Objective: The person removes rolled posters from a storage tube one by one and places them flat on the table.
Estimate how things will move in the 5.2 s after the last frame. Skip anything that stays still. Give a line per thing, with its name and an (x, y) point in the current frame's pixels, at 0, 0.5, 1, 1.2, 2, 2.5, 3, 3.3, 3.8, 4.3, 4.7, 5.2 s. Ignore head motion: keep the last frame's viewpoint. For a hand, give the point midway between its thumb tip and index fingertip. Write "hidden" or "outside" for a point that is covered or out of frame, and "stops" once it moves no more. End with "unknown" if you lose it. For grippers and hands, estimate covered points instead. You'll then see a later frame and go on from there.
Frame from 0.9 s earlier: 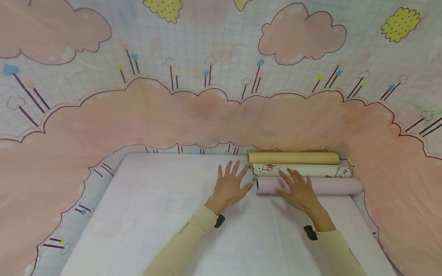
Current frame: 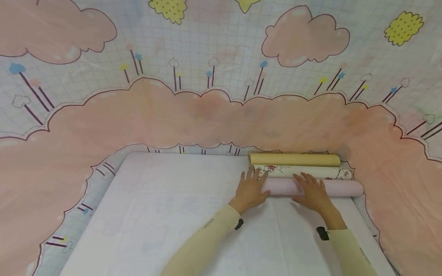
pink storage tube: (309, 187) (310, 187) (310, 187) (310, 187) (307, 189) (301, 193) (287, 196) (276, 198) (268, 198) stops
left hand: (264, 181) (271, 187) (270, 186) (271, 185) (261, 187) (251, 188) (233, 194) (225, 197) (221, 197) (214, 196) (201, 195) (205, 197)
right hand: (288, 186) (293, 187) (297, 187) (298, 187) (291, 189) (282, 192) (268, 197) (259, 198) (254, 199) (246, 196) (226, 200) (226, 198)

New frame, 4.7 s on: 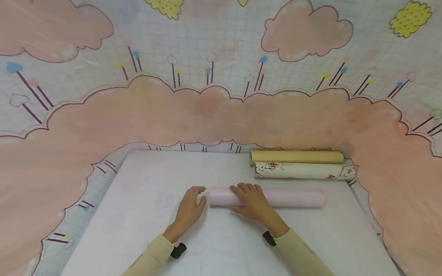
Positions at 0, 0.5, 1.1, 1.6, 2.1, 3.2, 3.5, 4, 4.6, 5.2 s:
pink storage tube: (267, 197) (268, 197) (268, 198) (268, 197) (270, 197) (275, 199) (278, 198) (284, 199) (288, 198) (293, 198)
left hand: (201, 193) (206, 195) (208, 195) (207, 196) (201, 195) (195, 196) (192, 195) (186, 192) (181, 192) (172, 190)
right hand: (227, 198) (227, 196) (228, 197) (227, 197) (229, 197) (236, 198) (240, 197) (246, 196) (249, 196) (254, 195)

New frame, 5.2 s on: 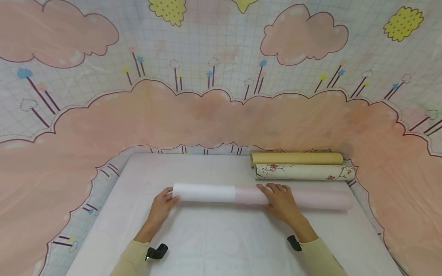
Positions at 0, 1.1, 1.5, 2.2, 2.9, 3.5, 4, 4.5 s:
pink storage tube: (294, 198) (315, 196) (315, 192) (315, 188) (314, 184) stops
poster with two group photos: (204, 193) (193, 190) (191, 187) (195, 187) (218, 174) (234, 179) (234, 172) (225, 170)
left hand: (175, 192) (150, 194) (147, 192) (152, 191) (174, 180) (187, 179) (174, 171) (200, 178)
right hand: (256, 196) (278, 193) (280, 191) (280, 187) (260, 180) (242, 186) (244, 179) (241, 180)

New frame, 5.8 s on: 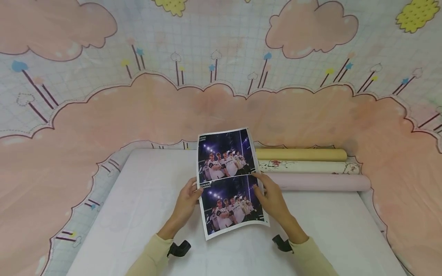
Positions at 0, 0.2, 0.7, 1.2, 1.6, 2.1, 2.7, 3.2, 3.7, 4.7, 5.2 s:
poster with two group photos: (229, 180) (229, 183) (224, 184) (225, 188) (224, 188) (224, 187) (225, 191) (225, 198) (217, 194) (188, 183) (177, 178)
left hand: (197, 181) (192, 179) (192, 182) (193, 186) (191, 187) (190, 188) (191, 191) (191, 193) (185, 188) (158, 177) (149, 171)
right hand: (247, 180) (249, 181) (248, 181) (250, 182) (248, 183) (247, 184) (250, 184) (246, 187) (243, 184) (214, 176) (204, 174)

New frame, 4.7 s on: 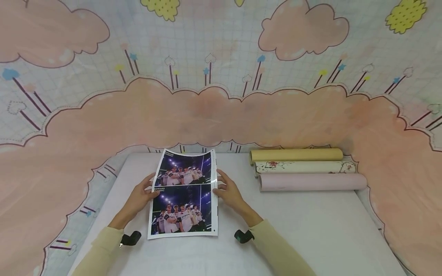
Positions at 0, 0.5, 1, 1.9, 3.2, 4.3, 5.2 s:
poster with two group photos: (184, 187) (174, 182) (169, 182) (167, 182) (163, 182) stops
left hand: (154, 181) (145, 175) (140, 176) (137, 179) (151, 173) (201, 181) (232, 170)
right hand: (211, 179) (201, 177) (193, 177) (191, 176) (224, 184) (261, 180) (281, 168)

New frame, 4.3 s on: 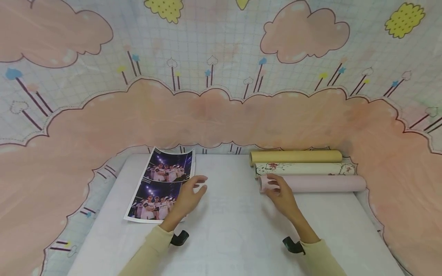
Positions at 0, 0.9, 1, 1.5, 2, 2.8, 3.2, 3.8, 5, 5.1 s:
white floral storage tube: (305, 169) (305, 169) (305, 169) (305, 169) (306, 169) (307, 168) (309, 167) (311, 166) (310, 180) (307, 181)
left hand: (202, 182) (232, 172) (234, 171) (245, 170) (253, 171) (260, 165) (263, 164) (256, 164) (246, 177) (243, 179)
right hand: (262, 182) (281, 169) (280, 169) (278, 168) (275, 171) (278, 169) (281, 168) (283, 167) (278, 180) (276, 181)

